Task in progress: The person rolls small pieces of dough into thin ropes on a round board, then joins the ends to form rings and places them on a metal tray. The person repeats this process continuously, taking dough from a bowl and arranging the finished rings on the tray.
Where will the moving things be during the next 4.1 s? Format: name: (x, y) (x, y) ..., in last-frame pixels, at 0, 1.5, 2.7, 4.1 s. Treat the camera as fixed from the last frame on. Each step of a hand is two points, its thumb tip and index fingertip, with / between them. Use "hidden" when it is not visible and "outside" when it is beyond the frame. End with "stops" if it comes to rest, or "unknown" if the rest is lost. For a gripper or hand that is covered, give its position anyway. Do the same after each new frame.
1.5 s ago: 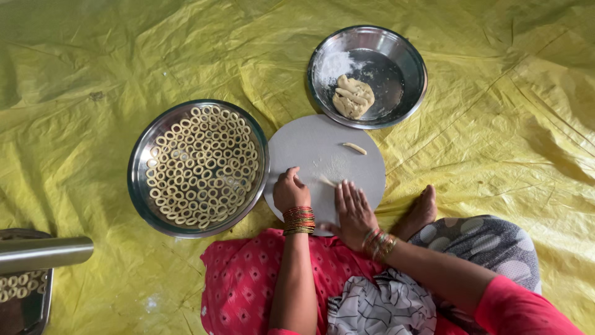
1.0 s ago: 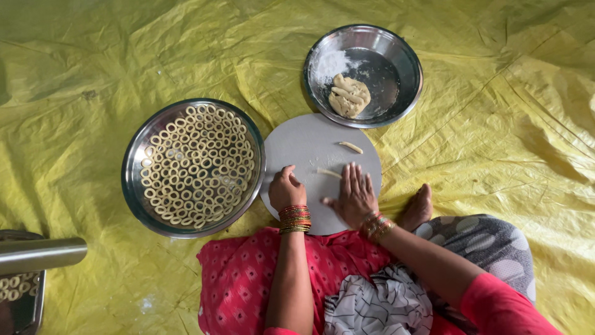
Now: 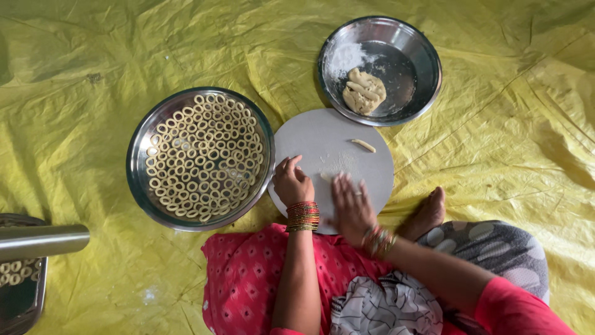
thin dough rope / ring: (331, 178) (327, 200) (337, 173) (340, 171)
left hand: (297, 169)/(298, 157) (287, 169)/(291, 156) (319, 175)/(325, 156) (342, 181)/(336, 168)
right hand: (323, 220)/(338, 178) (310, 247)/(314, 203) (348, 183)/(347, 181) (356, 172)/(350, 165)

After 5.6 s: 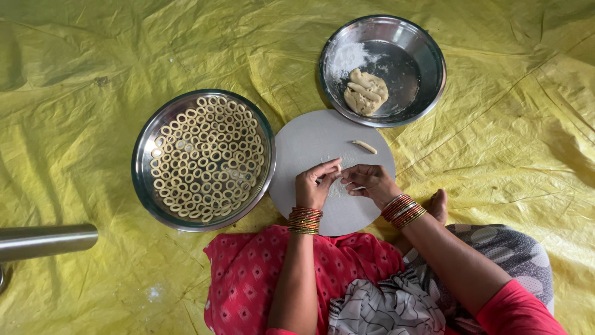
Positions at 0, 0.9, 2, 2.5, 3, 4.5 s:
left hand: (338, 173)/(339, 159) (334, 169)/(336, 153) (334, 169)/(329, 156) (331, 167)/(329, 157) (334, 172)/(326, 159) (321, 157)/(308, 148)
right hand: (350, 175)/(343, 176) (351, 173)/(345, 173) (348, 172)/(340, 170) (348, 170)/(341, 169) (348, 170)/(342, 170) (265, 114)/(265, 111)

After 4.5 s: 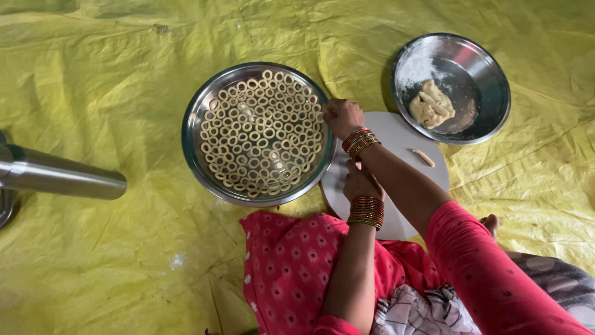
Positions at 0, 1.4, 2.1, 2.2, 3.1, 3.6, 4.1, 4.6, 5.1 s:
short thick dough roll: (424, 157) hidden (409, 166) (398, 180) (397, 188) (397, 180) (390, 191) (396, 202) (392, 199)
left hand: (375, 168)/(361, 157) (367, 177)/(367, 162) (367, 177)/(369, 167) (364, 176)/(366, 167) (365, 176)/(363, 169) (359, 174)/(361, 168) (352, 179)/(355, 170) (356, 216)/(331, 180) (332, 199)/(324, 184)
right hand: (327, 114)/(326, 112) (393, 159)/(390, 153) (410, 174)/(410, 171) (403, 186)/(403, 183) (376, 207)/(402, 172) (374, 199)/(403, 168) (369, 207)/(396, 174) (382, 211)/(403, 175) (365, 208)/(388, 172)

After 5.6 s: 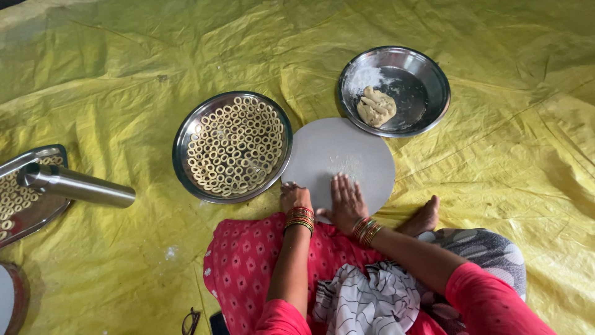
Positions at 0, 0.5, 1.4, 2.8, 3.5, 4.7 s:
short thick dough roll: (338, 187) (335, 184) (342, 177) (342, 169) hidden (337, 173)
left hand: (300, 203)/(296, 196) (302, 204)/(292, 188) (304, 205)/(289, 181) (299, 202)/(290, 186) stops
right hand: (318, 207)/(338, 173) (319, 211)/(339, 177) (329, 202)/(353, 174) (324, 185)/(347, 157) (316, 203)/(334, 169) (331, 194)/(348, 161)

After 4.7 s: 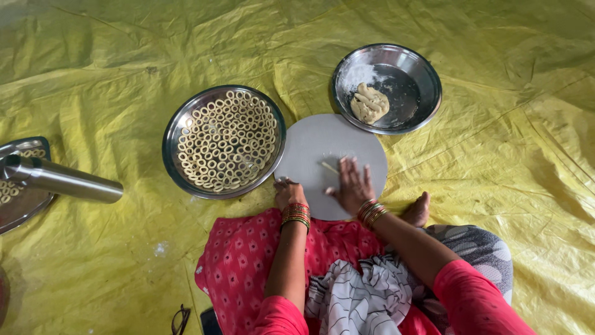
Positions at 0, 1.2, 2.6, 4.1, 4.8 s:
short thick dough roll: (333, 169) (341, 158) hidden (350, 167) hidden
left hand: (292, 194)/(286, 182) (295, 196)/(287, 181) (302, 197)/(294, 182) (301, 197)/(297, 191) (300, 193)/(294, 183)
right hand: (327, 191)/(344, 158) (339, 163)/(358, 136) (315, 186)/(323, 149) (344, 154)/(362, 128) (323, 151)/(353, 134)

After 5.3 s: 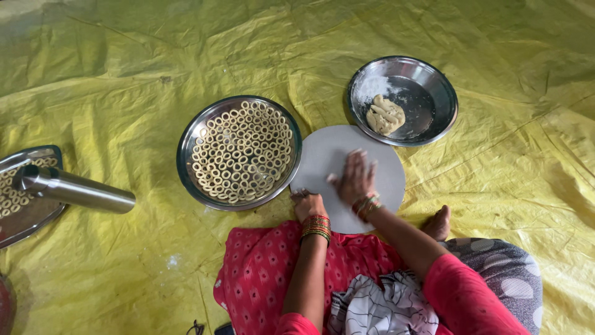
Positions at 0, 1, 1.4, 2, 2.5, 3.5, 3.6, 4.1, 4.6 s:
short thick dough roll: hidden (348, 179) (348, 182) (360, 180) (352, 187) (351, 174) (364, 168) (365, 165) (353, 166)
left hand: (309, 200)/(304, 192) (309, 204)/(301, 193) (310, 206)/(299, 192) (306, 206)/(298, 190) (305, 206)/(296, 190) (307, 211)/(298, 196) (304, 202)/(297, 191) (312, 218)/(299, 195) (309, 212)/(299, 192)
right hand: (330, 174)/(353, 150) (335, 220)/(345, 186) (346, 219)/(360, 182) (352, 203)/(377, 173) (347, 218)/(369, 183) (339, 205)/(362, 175) (355, 177)/(384, 154) (358, 171)/(388, 148) (351, 183)/(373, 159)

